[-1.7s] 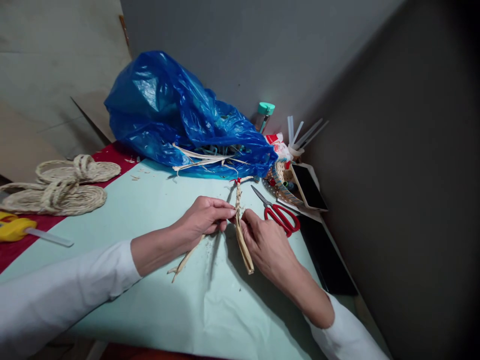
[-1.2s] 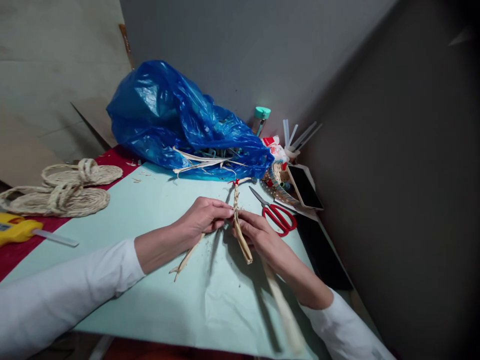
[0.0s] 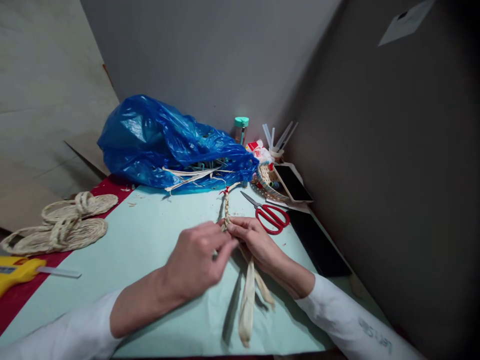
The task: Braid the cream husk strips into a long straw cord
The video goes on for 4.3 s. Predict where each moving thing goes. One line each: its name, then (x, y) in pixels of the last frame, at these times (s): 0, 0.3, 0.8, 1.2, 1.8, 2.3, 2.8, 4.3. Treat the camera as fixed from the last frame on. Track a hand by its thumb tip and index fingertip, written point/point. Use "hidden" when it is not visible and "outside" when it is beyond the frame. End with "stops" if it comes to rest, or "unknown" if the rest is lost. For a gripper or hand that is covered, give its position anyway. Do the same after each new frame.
left hand: (229, 237)/(227, 248) (230, 224)/(229, 227) (225, 231)/(217, 244) (225, 228)/(230, 239) (228, 228)/(227, 235) (226, 234)/(225, 225) (224, 244)/(226, 246) (228, 238)/(222, 246)
right hand: (225, 226)/(225, 235) (229, 225)/(230, 240) (238, 238)/(233, 232) (228, 247)/(224, 241) (221, 226)/(224, 232) (222, 228)/(227, 244) (224, 230)/(224, 243) (233, 241)/(234, 246)

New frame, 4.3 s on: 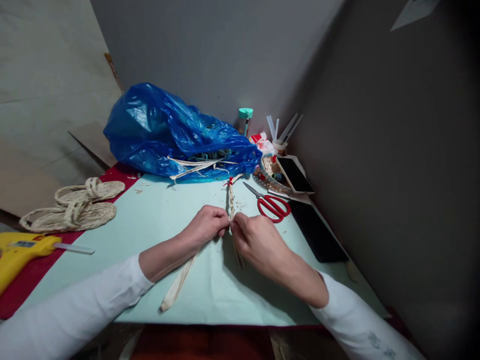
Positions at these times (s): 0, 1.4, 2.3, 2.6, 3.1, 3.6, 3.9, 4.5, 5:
left hand: (230, 223)/(226, 230) (234, 231)/(228, 245) (235, 216)/(232, 220) (234, 220)/(231, 224) (231, 221)/(225, 227) (231, 225)/(228, 233) (230, 221)/(229, 228) (235, 225)/(233, 224) (230, 226)/(227, 237)
right hand: (236, 225)/(236, 231) (230, 221)/(234, 234) (229, 219)/(228, 217) (233, 227)/(229, 224) (239, 224)/(241, 233) (239, 228)/(245, 236) (230, 235)/(237, 244) (229, 217)/(231, 232) (229, 220)/(238, 241)

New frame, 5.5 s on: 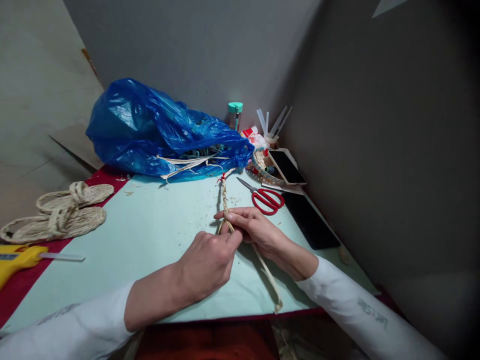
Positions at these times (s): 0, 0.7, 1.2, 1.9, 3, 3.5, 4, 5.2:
left hand: (235, 248)/(236, 255) (231, 220)/(229, 228) (228, 221)/(229, 232) (227, 226)/(225, 225) (231, 241)/(228, 251) (235, 220)/(233, 224) (228, 219)/(219, 226) (226, 217)/(221, 225)
right hand: (225, 213)/(218, 219) (230, 224)/(237, 236) (228, 236)/(226, 233) (218, 219)/(227, 234) (223, 225)/(230, 240) (225, 223)/(225, 224) (226, 227)/(226, 222) (234, 184)/(236, 179)

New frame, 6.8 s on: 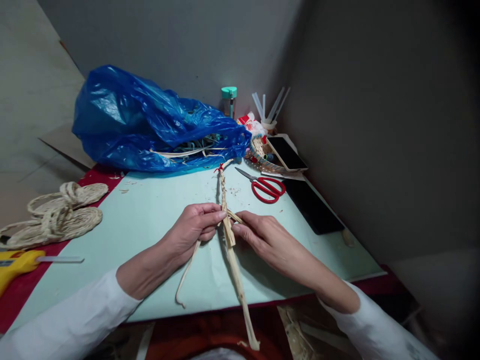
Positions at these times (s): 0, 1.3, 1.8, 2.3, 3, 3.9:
single cream husk strip: (237, 278) (246, 280) (265, 272) (282, 290) (265, 277) (266, 272)
left hand: (232, 215)/(230, 219) (226, 218)/(224, 216) (220, 220)/(220, 213) (214, 223)/(210, 234) (217, 249)/(231, 245) (231, 215)/(231, 215)
right hand: (238, 224)/(239, 234) (218, 211)/(221, 225) (220, 216)/(227, 232) (225, 221)/(233, 237) (220, 221)/(208, 224) (226, 214)/(212, 208)

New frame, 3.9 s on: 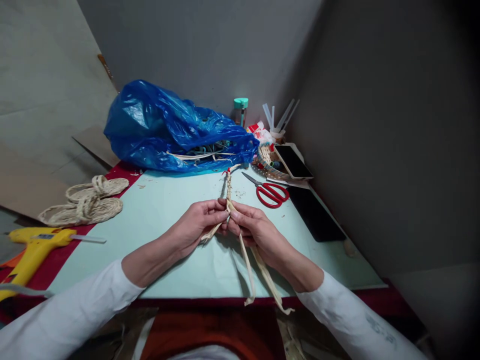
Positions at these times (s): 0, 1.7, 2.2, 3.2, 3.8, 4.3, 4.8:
braided cream husk cord: (229, 201) (225, 209) (220, 209) (223, 206) (221, 201) (217, 197) (215, 195)
red-handled scissors: (265, 189) (265, 189) (265, 189) (265, 189) (262, 188) (265, 192) (258, 242)
left hand: (234, 213)/(234, 214) (223, 229)/(221, 230) (224, 218)/(221, 226) (224, 220)/(221, 231) (224, 212)/(222, 223) (220, 208)/(220, 216) (219, 208)/(218, 213)

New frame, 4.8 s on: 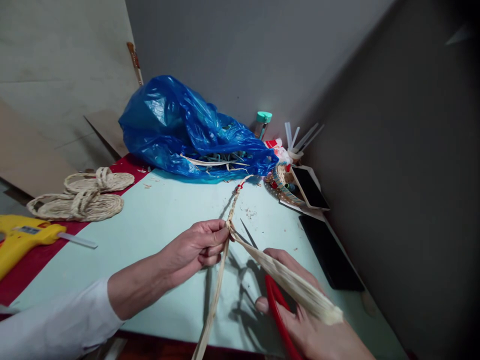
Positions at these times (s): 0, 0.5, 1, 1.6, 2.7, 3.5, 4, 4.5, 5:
braided cream husk cord: (230, 217) (233, 217) (233, 218) (233, 228) (240, 230) (241, 232) (238, 235) (235, 235) (235, 232)
red-handled scissors: (269, 279) (253, 264) (250, 262) (272, 224) (277, 226) stops
left hand: (233, 234)/(230, 238) (234, 237)/(235, 241) (235, 235)/(234, 247) (235, 243)/(228, 255) (243, 282)/(240, 287) (246, 248)/(246, 240) (241, 253)/(237, 256) stops
right hand: (261, 296)/(260, 260) (248, 273)/(247, 261) (250, 265)/(246, 262) (278, 231)/(281, 228) (237, 248)/(231, 256) (239, 249)/(232, 248) (240, 262)/(242, 276) (230, 285)/(225, 294) (237, 265)/(237, 280)

